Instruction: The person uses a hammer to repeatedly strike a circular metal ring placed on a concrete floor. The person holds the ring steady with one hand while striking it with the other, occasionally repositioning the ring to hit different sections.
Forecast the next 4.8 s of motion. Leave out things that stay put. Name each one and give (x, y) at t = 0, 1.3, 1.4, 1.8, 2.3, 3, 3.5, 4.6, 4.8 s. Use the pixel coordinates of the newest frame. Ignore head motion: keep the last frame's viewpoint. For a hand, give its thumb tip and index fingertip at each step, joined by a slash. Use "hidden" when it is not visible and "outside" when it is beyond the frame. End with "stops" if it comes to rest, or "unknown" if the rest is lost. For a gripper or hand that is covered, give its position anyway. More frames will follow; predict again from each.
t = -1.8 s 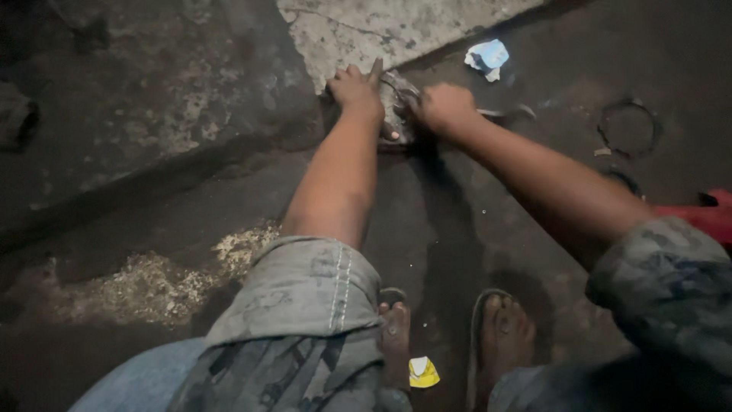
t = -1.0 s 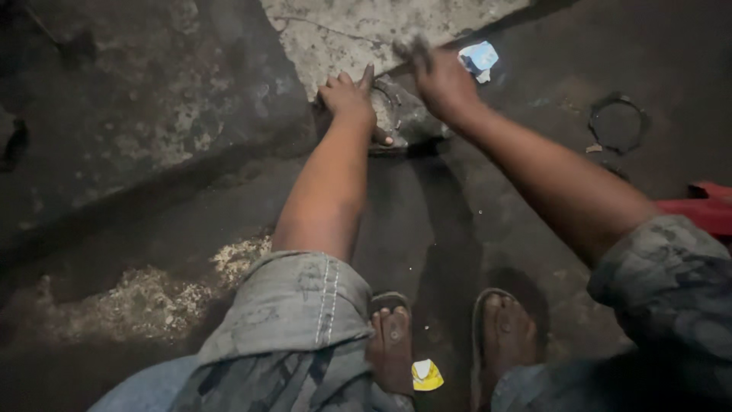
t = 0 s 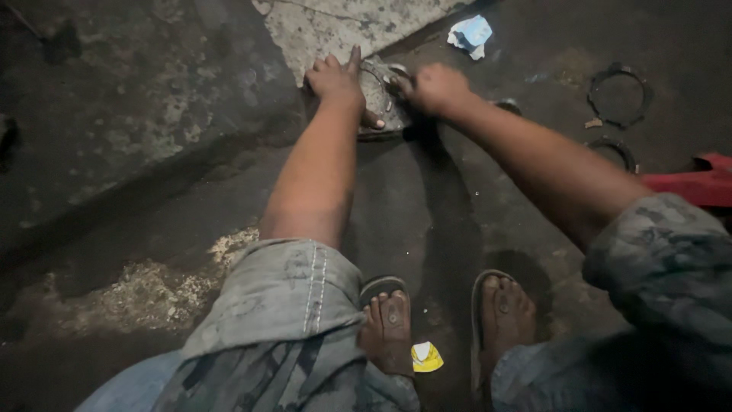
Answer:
long metal wrench: (454, 94) (453, 96) (453, 94) (458, 96) (454, 102) (452, 42) (441, 42) (453, 86) (434, 37)
left hand: (377, 129)/(352, 39) (379, 123)/(349, 45) (380, 124)/(351, 47) (376, 121)/(362, 44) stops
right hand: (398, 83)/(420, 87) (403, 94)/(419, 88) (401, 85)/(417, 79) (406, 92)/(426, 93) (397, 88)/(418, 92) (419, 22)/(426, 18) (400, 24)/(410, 31) (408, 84)/(419, 83) (393, 13)/(399, 20)

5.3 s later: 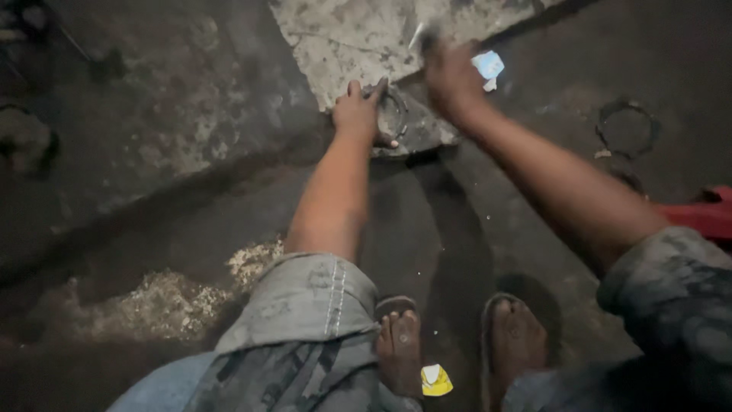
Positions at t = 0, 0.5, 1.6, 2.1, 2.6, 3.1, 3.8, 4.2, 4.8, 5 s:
long metal wrench: (457, 80) (458, 108) (492, 118) (502, 113) (475, 99) (466, 105) (469, 95) (474, 98) (458, 97) (457, 113)
left hand: (390, 150)/(382, 75) (389, 148)/(382, 73) (363, 100)/(356, 94) (402, 123)/(364, 61) (408, 146)/(392, 78) (405, 145)/(396, 77) (399, 142)/(396, 76) (395, 145)/(392, 77) (393, 144)/(392, 77) (391, 135)/(393, 76)
right hand: (430, 52)/(438, 58) (416, 86)/(429, 96) (464, 98)/(472, 94) (464, 93)/(469, 88) (445, 70)/(441, 81) (440, 95)/(445, 95) (424, 76)/(432, 77) (428, 97)/(439, 95) (423, 69)/(431, 68) (413, 111)/(428, 111)

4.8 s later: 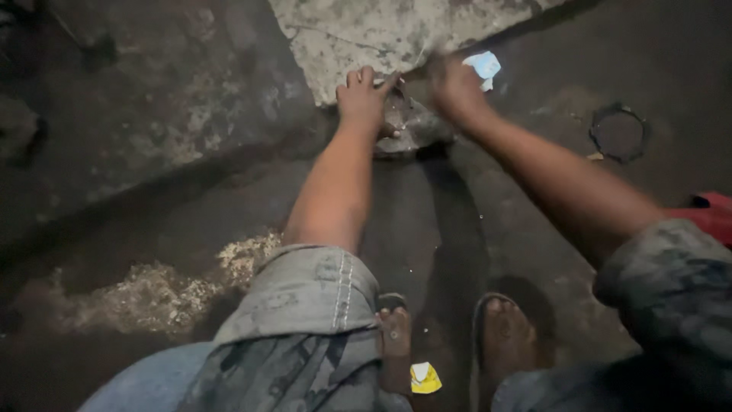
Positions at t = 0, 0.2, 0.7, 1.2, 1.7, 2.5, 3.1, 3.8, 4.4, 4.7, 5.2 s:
long metal wrench: (462, 94) (459, 109) (457, 89) (454, 81) (459, 131) (467, 92) (473, 96) (452, 65) (455, 124) (459, 124) (466, 116)
left hand: (394, 138)/(396, 70) (392, 129)/(397, 69) (389, 129)/(396, 71) (395, 136)/(399, 71) (396, 133)/(402, 68) (382, 146)/(385, 71) (396, 134)/(366, 64) (394, 134)/(375, 63) (395, 135)/(377, 60) (391, 134)/(376, 62) (393, 134)/(372, 63)
right hand: (428, 63)/(436, 63) (415, 105)/(430, 107) (415, 63)/(429, 69) (427, 58)/(430, 67) (411, 119)/(418, 115) (438, 69)/(444, 66) (452, 67)/(459, 63) (426, 39)/(427, 34) (411, 109)/(427, 114) (409, 111)/(425, 114) (419, 107)/(439, 108)

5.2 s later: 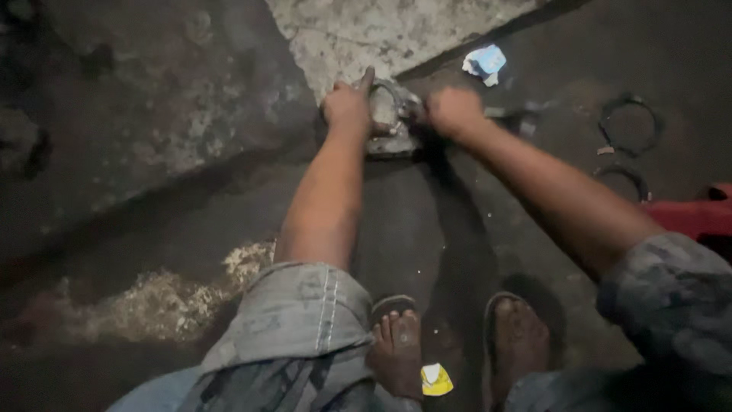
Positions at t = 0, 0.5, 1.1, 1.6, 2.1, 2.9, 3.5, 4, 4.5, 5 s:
long metal wrench: (467, 113) (454, 97) (460, 121) (458, 117) (458, 128) (443, 104) (465, 129) (455, 132) (456, 118) (457, 95)
left hand: (392, 135)/(367, 63) (393, 135)/(366, 64) (360, 136)/(334, 67) (367, 149)/(364, 76) (378, 126)/(361, 64) (382, 144)/(355, 66) (371, 119)/(360, 70) (377, 142)/(362, 67) (385, 149)/(356, 66) (383, 148)/(356, 66)
right hand: (418, 106)/(439, 106) (404, 78)/(417, 82) (406, 114)/(420, 114) (413, 105)/(426, 108) (412, 116)/(430, 118) (402, 89)/(411, 85) (412, 117)/(431, 122) (406, 115)/(423, 124) (412, 111)/(426, 109) (415, 81)/(425, 77)

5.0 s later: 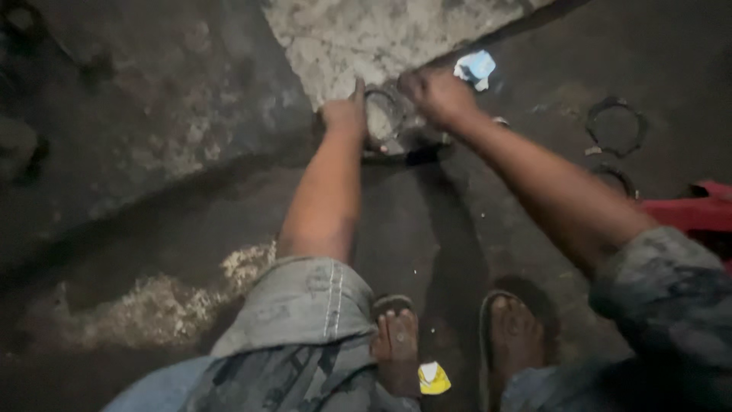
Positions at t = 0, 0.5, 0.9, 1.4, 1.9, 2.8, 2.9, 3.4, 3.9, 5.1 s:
long metal wrench: (453, 103) (448, 86) (448, 86) (454, 134) (440, 128) (450, 123) (449, 126) (445, 120) (446, 122) (458, 113)
left hand: (382, 154)/(355, 74) (374, 144)/(354, 75) (374, 143)/(353, 75) (369, 124)/(366, 78) (377, 134)/(357, 79) (395, 141)/(352, 69) (396, 140)/(352, 66) (386, 148)/(360, 66) stops
right hand: (413, 89)/(422, 85) (411, 75)/(420, 70) (414, 65)/(420, 69) (400, 129)/(415, 124) (403, 126)/(414, 122) (417, 112)/(423, 91) (418, 118)/(420, 105) (410, 113)/(415, 109) (414, 117)/(414, 109) (409, 97)/(419, 93)

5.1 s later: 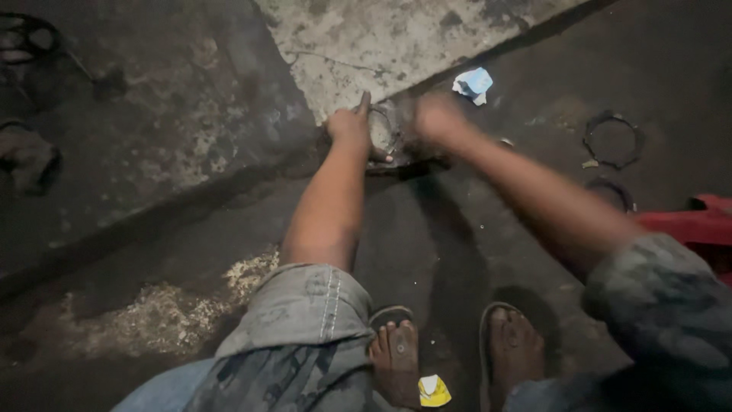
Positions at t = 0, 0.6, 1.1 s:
long metal wrench: (455, 127) (454, 126) (441, 149)
right hand: (407, 112)/(418, 108) (399, 132)/(415, 130) (422, 146)/(420, 111)

